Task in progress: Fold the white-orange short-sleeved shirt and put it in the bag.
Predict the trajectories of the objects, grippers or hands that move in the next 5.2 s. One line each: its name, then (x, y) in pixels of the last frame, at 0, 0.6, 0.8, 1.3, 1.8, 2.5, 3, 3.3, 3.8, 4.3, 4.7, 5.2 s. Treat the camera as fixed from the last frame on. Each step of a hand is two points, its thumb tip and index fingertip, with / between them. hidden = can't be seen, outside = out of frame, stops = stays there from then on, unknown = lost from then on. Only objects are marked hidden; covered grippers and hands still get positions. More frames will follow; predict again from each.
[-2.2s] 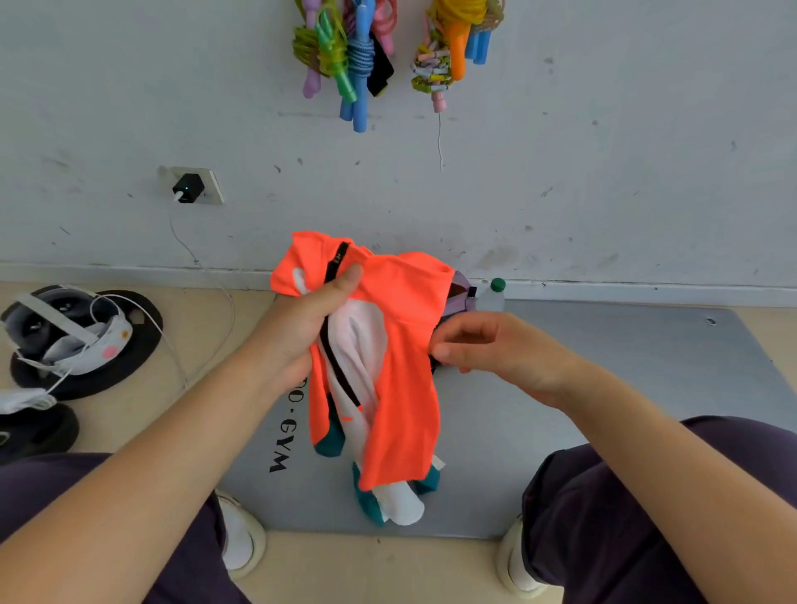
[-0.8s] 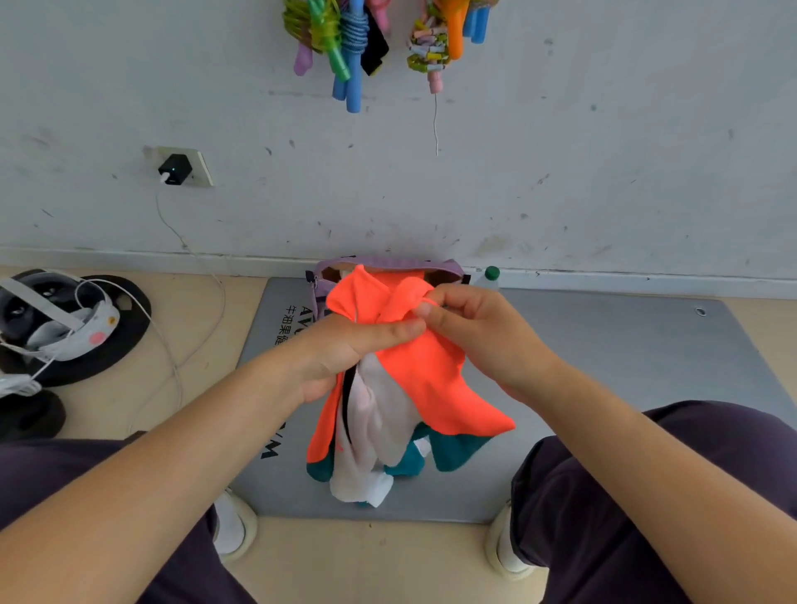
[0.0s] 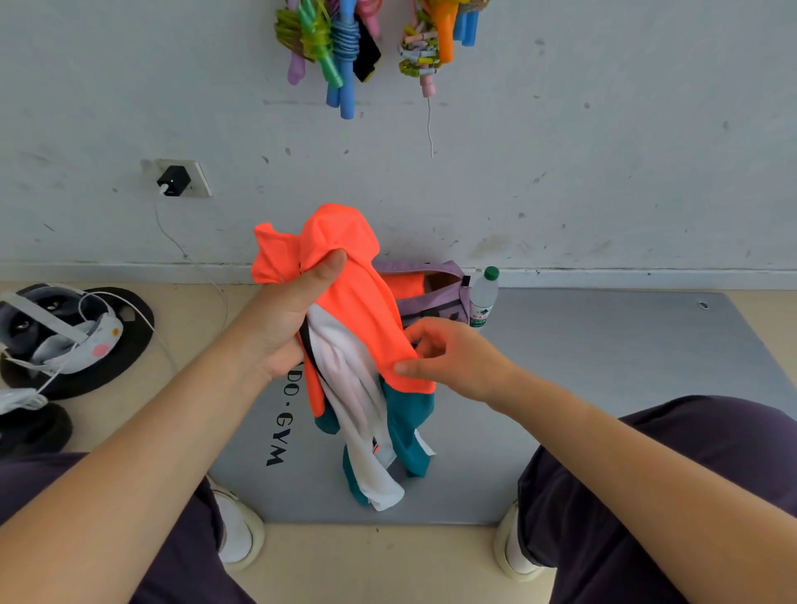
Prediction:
white, orange and teal short-sleeved shirt: (354, 349) (348, 349) (334, 355) (338, 375) (351, 390) (403, 394) (403, 408) (406, 387) (381, 393) (359, 281) (358, 327) (420, 350)
left hand: (353, 260)/(370, 259) (338, 259)/(347, 254) (317, 264)/(321, 266) (291, 306)/(287, 301) (334, 335)/(326, 324) (351, 335)/(350, 331) (364, 374)/(350, 362) (345, 355)/(338, 369) (317, 298)/(287, 328) (199, 8)/(192, 78) outside/(112, 72) (252, 188)/(182, 211)
right hand: (394, 368)/(399, 349) (397, 343)/(396, 377) (411, 349)/(402, 358) (469, 338)/(463, 322) (460, 356)/(458, 343) (461, 318)/(459, 325) (467, 327)/(466, 339) (490, 303)/(488, 312) (477, 345)/(502, 347) (564, 107)/(566, 131) (557, 125)/(616, 168) (565, 124)/(601, 163)

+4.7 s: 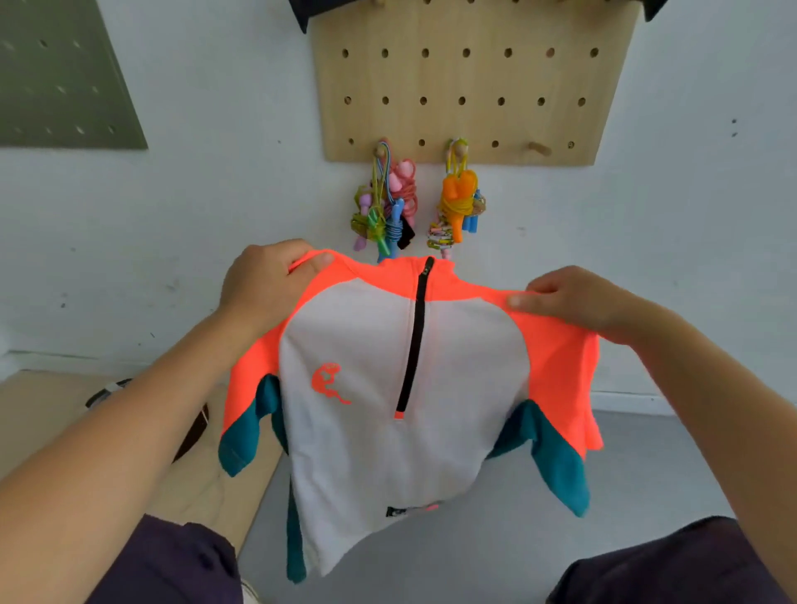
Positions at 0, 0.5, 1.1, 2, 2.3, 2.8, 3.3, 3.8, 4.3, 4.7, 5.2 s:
white, orange and teal short-sleeved shirt: (398, 399) (435, 424) (416, 395) (429, 535) (425, 584) (422, 585) (423, 586) (423, 585) (422, 583) (410, 573) (409, 556)
left hand: (327, 251)/(299, 272) (345, 321)/(301, 331) (335, 313)/(312, 330) (362, 436)/(354, 442) (361, 476)/(356, 483) (339, 545)/(332, 565) (330, 529)/(328, 535) (344, 523)/(342, 542) (336, 523)/(335, 543) (333, 503)/(331, 505) (328, 506)/(330, 514)
right hand: (501, 300)/(537, 320) (517, 293)/(541, 314) (513, 345)/(532, 351) (487, 461)/(501, 462) (473, 491)/(479, 492) (495, 536)/(511, 549) (498, 542)/(506, 552) (490, 527)/(500, 540) (495, 525)/(504, 541) (492, 533)/(501, 553) (491, 515)/(489, 521)

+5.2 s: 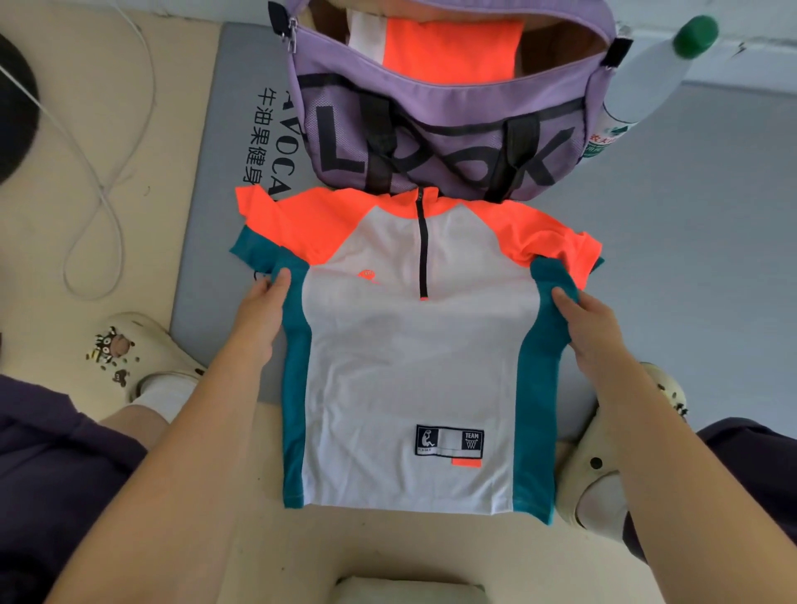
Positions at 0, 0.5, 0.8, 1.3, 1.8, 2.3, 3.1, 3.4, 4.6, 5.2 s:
white, orange and teal short-sleeved shirt: (417, 342) (422, 328) (422, 327) (425, 315) (427, 327) (426, 330) (434, 327) (461, 162) (419, 333) (417, 328)
left hand: (288, 271)/(295, 278) (263, 226)/(260, 210) (277, 247)/(279, 241) (266, 236)/(270, 246) (292, 238)/(287, 245) (350, 269)/(336, 262) (313, 223)/(267, 243) (249, 102)/(219, 131) (349, 283)/(335, 260) (353, 270)/(345, 268)
right hand: (553, 293)/(546, 299) (597, 253)/(593, 247) (579, 267)/(569, 258) (593, 248)/(587, 255) (570, 257)/(570, 264) (505, 274)/(513, 255) (595, 232)/(611, 247) (700, 139)/(699, 174) (509, 285)/(520, 269) (489, 275)/(500, 275)

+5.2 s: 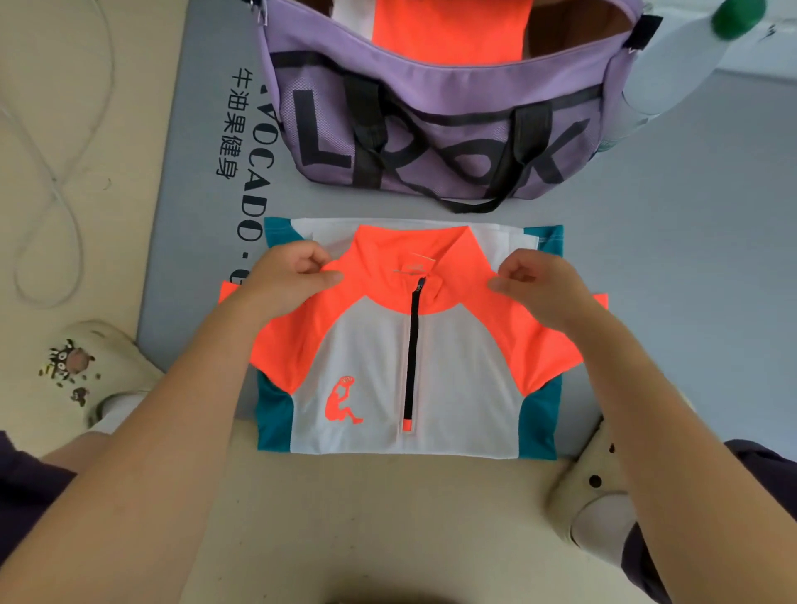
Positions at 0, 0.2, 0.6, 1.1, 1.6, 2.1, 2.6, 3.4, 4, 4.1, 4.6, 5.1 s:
left hand: (339, 277)/(330, 275) (348, 272)/(336, 269) (398, 306)/(400, 274) (426, 344)/(420, 268) (496, 330)/(501, 339) (457, 340)/(460, 329) (437, 342)/(419, 319) (295, 308)/(277, 294) (243, 310)/(215, 317) (231, 323)/(204, 324) (233, 310)/(218, 326) (311, 308)/(316, 297)
right hand: (491, 283)/(502, 284) (488, 273)/(499, 275) (488, 291)/(513, 286) (585, 326)/(595, 320) (510, 314)/(533, 336) (534, 296)/(519, 277) (534, 304)/(542, 291) (409, 351)/(424, 342) (377, 350)/(413, 332) (376, 350)/(413, 331) (379, 345)/(410, 347) (388, 334)/(399, 343)

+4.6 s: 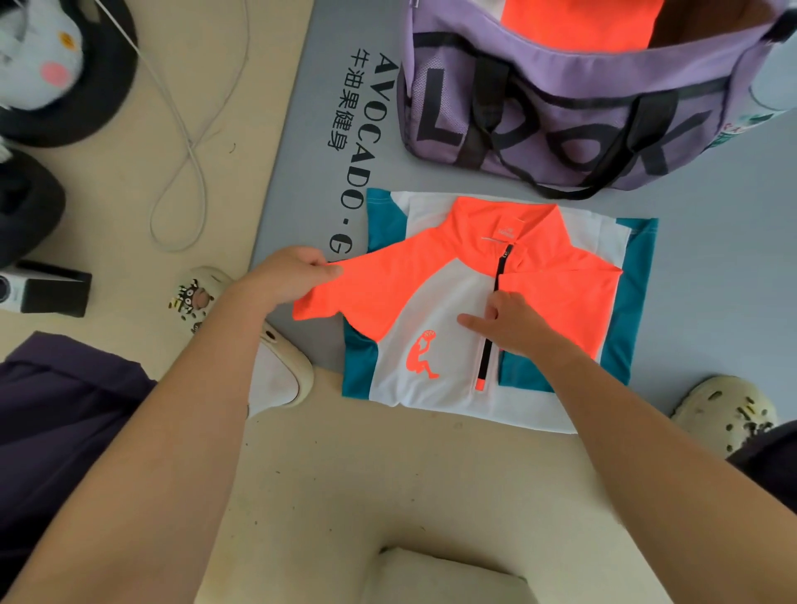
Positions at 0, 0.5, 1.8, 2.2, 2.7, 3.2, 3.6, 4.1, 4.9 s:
white, orange and teal short-sleeved shirt: (488, 309) (494, 308) (493, 306) (492, 310) (490, 307) (489, 308) (485, 306) (465, 301) (410, 303)
left hand: (339, 267)/(325, 280) (407, 273)/(411, 264) (393, 301)/(380, 305) (474, 333)/(476, 295) (549, 371)/(536, 346) (600, 358)/(595, 360) (594, 362)/(596, 365) (508, 342)/(514, 347) (371, 316)/(360, 328)
right hand: (462, 316)/(491, 321) (472, 306)/(478, 317) (482, 361)/(490, 372) (594, 344)/(641, 328) (599, 403)/(615, 416) (582, 379)/(580, 389) (603, 285)/(614, 301) (542, 257)/(549, 265) (382, 232)/(394, 248)

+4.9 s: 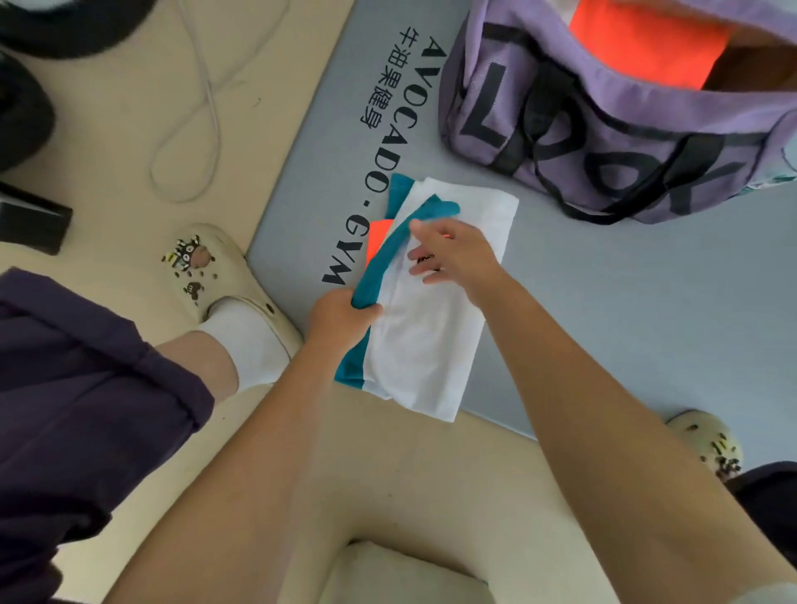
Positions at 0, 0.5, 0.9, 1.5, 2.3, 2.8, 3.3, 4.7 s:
white, orange and teal short-sleeved shirt: (423, 299) (425, 296) (458, 304) (529, 325) (530, 301) stops
left hand: (379, 305)/(366, 315) (381, 311)/(367, 320) (514, 304)/(539, 290) (535, 261)/(516, 251) (522, 323)/(534, 279) (508, 333)/(534, 279) (472, 307)/(441, 318) (504, 326)/(480, 357)
right hand: (411, 222)/(417, 240) (459, 324)/(464, 339) (500, 338)/(505, 330) (614, 301)/(628, 294) (607, 336)/(621, 351) (634, 344)/(639, 354) (540, 319)/(553, 330) (529, 257)/(542, 232)

